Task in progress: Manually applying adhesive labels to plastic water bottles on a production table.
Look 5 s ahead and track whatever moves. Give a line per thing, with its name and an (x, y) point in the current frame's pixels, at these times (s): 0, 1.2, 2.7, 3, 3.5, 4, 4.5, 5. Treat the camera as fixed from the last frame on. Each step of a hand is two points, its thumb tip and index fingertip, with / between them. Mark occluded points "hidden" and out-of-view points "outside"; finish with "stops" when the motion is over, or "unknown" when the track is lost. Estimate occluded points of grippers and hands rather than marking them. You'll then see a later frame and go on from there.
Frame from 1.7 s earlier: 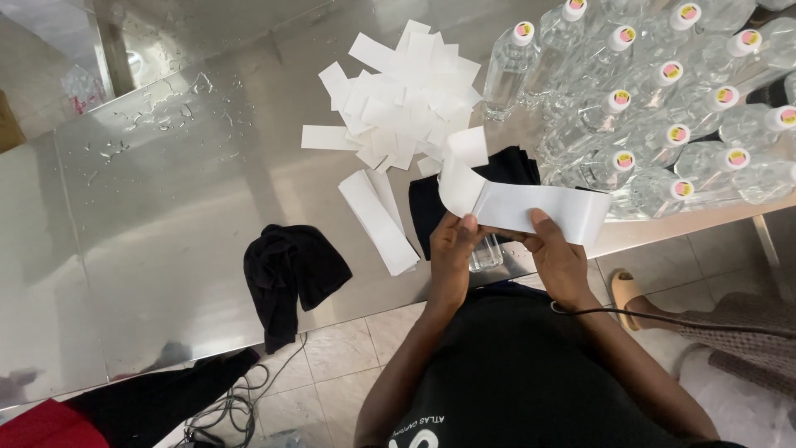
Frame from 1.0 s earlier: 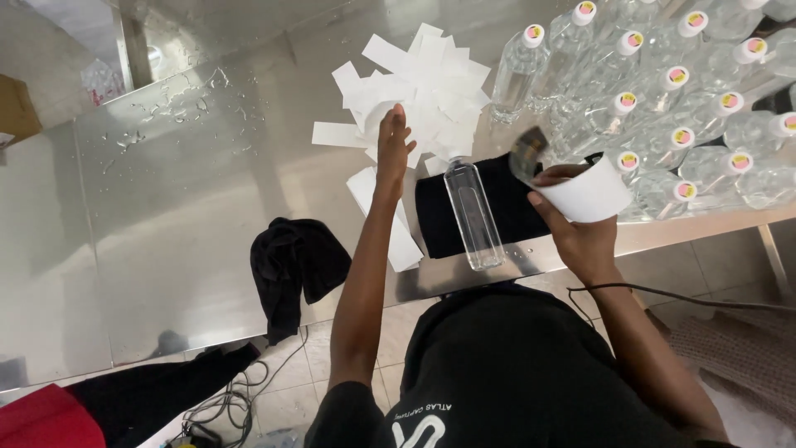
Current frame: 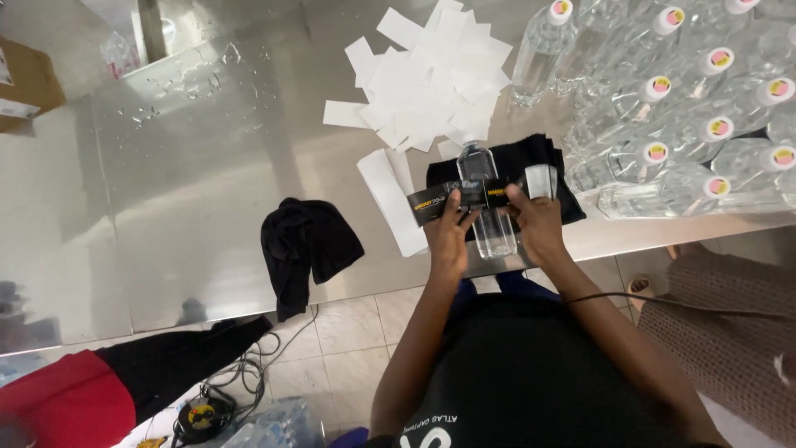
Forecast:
clear plastic water bottle: (486, 203) (479, 176) (487, 350) (443, 256) (429, 266) (326, 355) (105, 325) (79, 311)
black adhesive label: (480, 194) (474, 159) (410, 238) (396, 207) (474, 222) (391, 317) (53, 328) (45, 312)
left hand: (461, 192)/(455, 193) (461, 174)/(449, 179) (413, 219)/(410, 209) (419, 191)/(419, 185) (480, 301)/(427, 212) (390, 376)/(385, 311) (248, 310)/(201, 309) (155, 296)/(120, 280)
right hand: (508, 184)/(513, 207) (488, 159)/(500, 170) (439, 307)/(476, 182) (439, 274)/(469, 195) (453, 249)/(470, 192) (410, 325)/(372, 281) (417, 215)/(411, 192) (511, 67)/(591, 27)

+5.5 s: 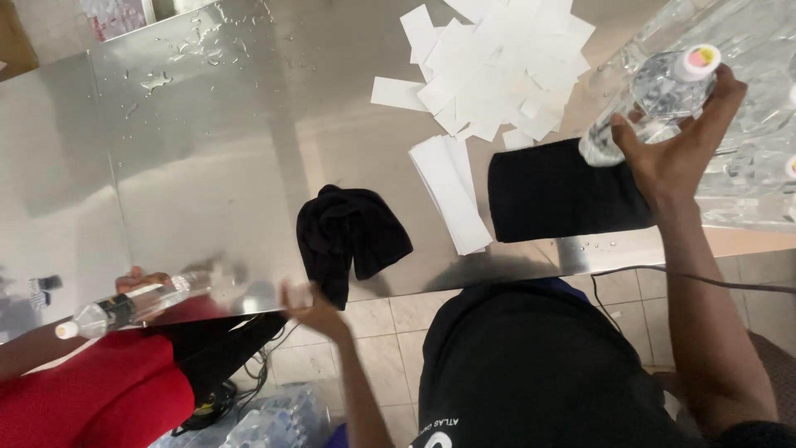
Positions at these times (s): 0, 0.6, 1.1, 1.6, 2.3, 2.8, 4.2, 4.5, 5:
clear plastic water bottle: (647, 106) (571, 196) (603, 203) stops
black adhesive label: hidden (447, 192) (503, 254) (561, 247) (559, 263) (584, 266) (612, 193) (603, 202) (554, 196)
white backing paper strip: hidden hidden hidden (575, 247) (571, 265) (554, 234) (613, 200) (607, 207) (519, 194)
left hand: (313, 285)/(290, 287) (468, 253)/(467, 239) (515, 255)/(501, 260) (595, 263)/(593, 229) (544, 244)/(551, 236) (572, 241)/(552, 207) (587, 225)/(582, 193) (587, 228)/(586, 197) (513, 192)/(532, 204)
right hand: (611, 116)/(711, 74) (539, 179)/(580, 147) (516, 277)/(514, 223) (568, 262)/(565, 257) (577, 292)/(566, 269) (586, 271)/(558, 238) (620, 207)/(617, 195) (609, 218)/(607, 202) (691, 187)/(643, 183)

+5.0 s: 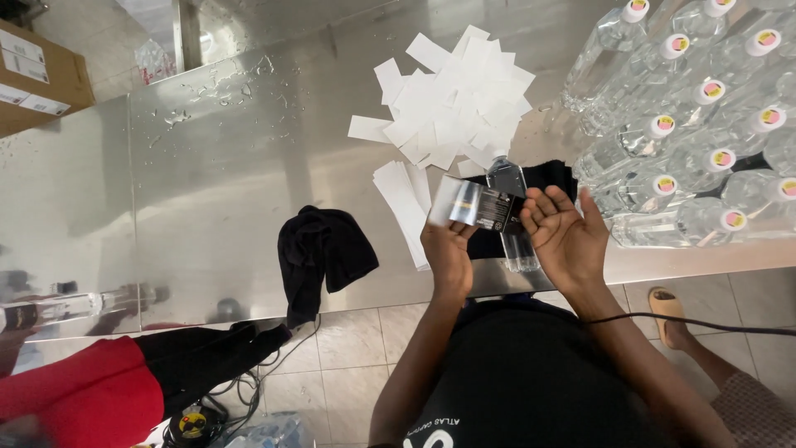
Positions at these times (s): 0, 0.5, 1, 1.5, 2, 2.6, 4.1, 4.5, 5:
black adhesive label: (485, 207) (543, 191) (540, 195) (557, 194) (535, 205) (543, 206) (495, 208) (524, 240) (526, 226)
white backing paper strip: (445, 202) (469, 205) (464, 194) (466, 193) (477, 204) (487, 199) hidden hidden hidden
left hand: (440, 200)/(455, 210) (480, 209)/(490, 202) (486, 214)/(489, 193) (461, 202)/(476, 206) (469, 196)/(489, 189) (495, 212)/(520, 204) (500, 222)/(497, 205) (525, 260)/(527, 222) (485, 246)/(485, 224)
right hand: (587, 197)/(548, 193) (535, 195)/(533, 227) (537, 188)/(530, 224) (594, 195)/(518, 224) (523, 203)/(523, 199) (536, 206)/(533, 193) (514, 238)/(493, 195) (529, 228)/(526, 224) (528, 221)/(530, 222)

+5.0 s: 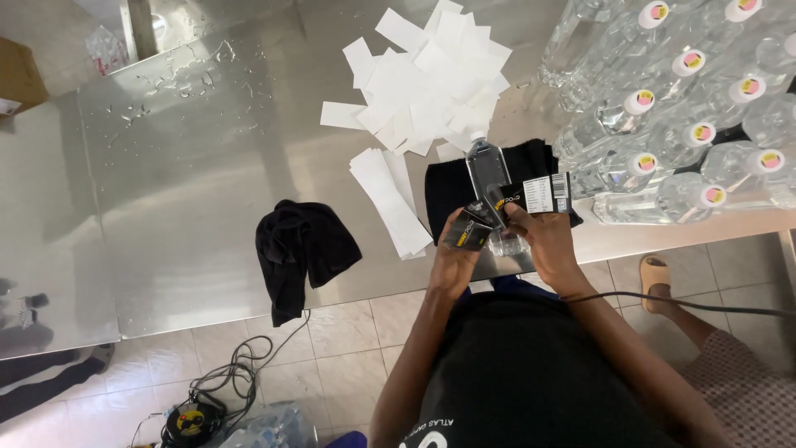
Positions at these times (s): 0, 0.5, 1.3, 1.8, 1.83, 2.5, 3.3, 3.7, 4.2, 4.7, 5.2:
clear plastic water bottle: (495, 195) (495, 195) (495, 195) (495, 195) (495, 195) (494, 190) (456, 187) (426, 231) (473, 220) (381, 346) (286, 317)
black adhesive label: (504, 208) (498, 190) (493, 168) (491, 163) (491, 163) (489, 163) (452, 210) (381, 220) (445, 207) (402, 326) (282, 317)
left hand: (464, 230)/(463, 207) (450, 216)/(448, 211) (463, 170)/(450, 180) (460, 165)/(449, 173) (459, 165)/(449, 173) (468, 165)/(456, 175) (411, 184)/(401, 185) (385, 211)/(378, 210) (395, 261)/(370, 193) (413, 403)/(374, 338) (293, 327)/(265, 290)
right hand: (506, 202)/(507, 203) (507, 186)/(510, 211) (505, 160)/(514, 160) (503, 156)/(514, 150) (503, 156)/(514, 150) (498, 153)/(511, 171) (455, 228)/(503, 154) (424, 296)/(443, 184) (431, 253)/(452, 215) (408, 304)/(390, 252) (410, 258)/(397, 198)

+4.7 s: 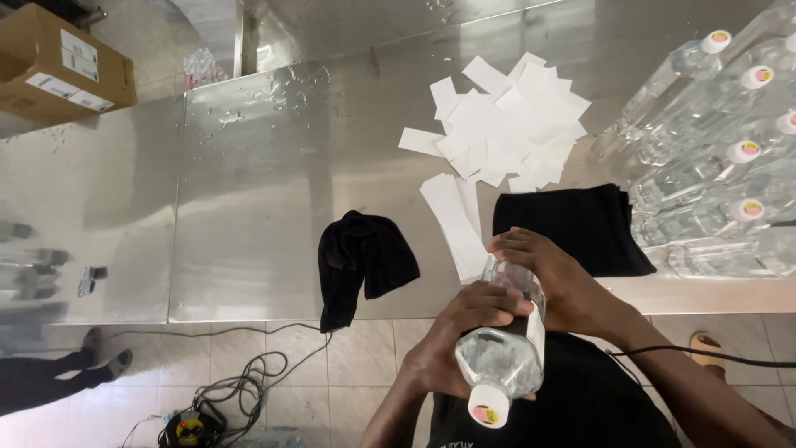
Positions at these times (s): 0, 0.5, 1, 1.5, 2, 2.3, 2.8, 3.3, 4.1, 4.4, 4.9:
clear plastic water bottle: (501, 336) (389, 303) (234, 300) (228, 283) stops
clear plastic water bottle: (665, 90) (665, 90) (650, 93) (612, 130) (558, 230) (560, 235) (601, 232) stops
black adhesive label: (529, 317) (388, 301) (233, 297) (223, 283) stops
adhesive label with white backing: hidden hidden hidden hidden (457, 221) (456, 219) (524, 258) (589, 206) (630, 250) (641, 259) (623, 239)
left hand: (528, 402)/(507, 321) (389, 315)/(359, 279) (226, 282)/(190, 313) (230, 278)/(190, 308) (497, 271)/(488, 247) (488, 266)/(482, 257) (503, 216)/(515, 235) (613, 229)/(622, 194) (636, 244)/(641, 211) (626, 234)/(646, 217) (594, 219)/(596, 219)
right hand: (500, 314)/(494, 257) (495, 274)/(488, 215) (636, 78)/(721, 21) (603, 137)/(677, 101) (535, 192)/(574, 148) (531, 200)/(562, 166) (547, 270)/(533, 230) (601, 217)/(590, 215) (626, 246)/(614, 240) (629, 251)/(618, 244) (632, 239)/(624, 230)

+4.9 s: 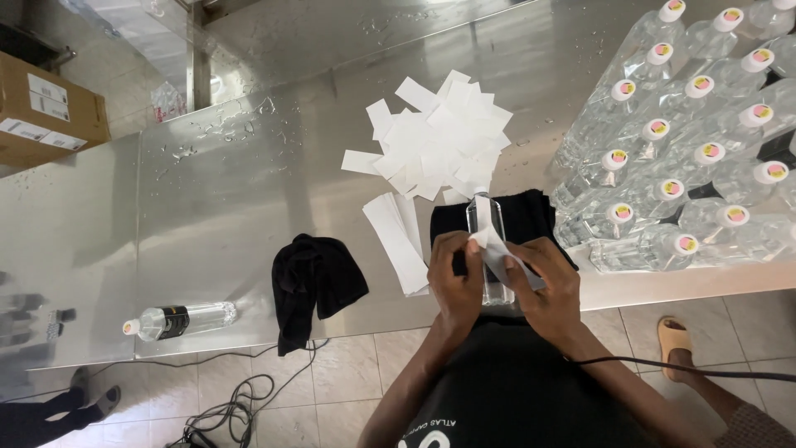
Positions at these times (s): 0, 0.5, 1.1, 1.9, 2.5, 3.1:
adhesive label with white backing: (500, 255) (518, 257) (498, 222) (514, 232) (492, 240) (472, 236)
left hand: (469, 240)/(474, 239) (491, 241)/(490, 246) (494, 232)/(494, 223) (488, 230)/(488, 234) (473, 224)/(477, 221) (454, 224)/(459, 215)
right hand: (506, 255)/(499, 247) (524, 235)/(519, 237) (515, 236)/(509, 228) (544, 225)/(531, 226) (523, 250)/(514, 239) (505, 276)/(485, 256)

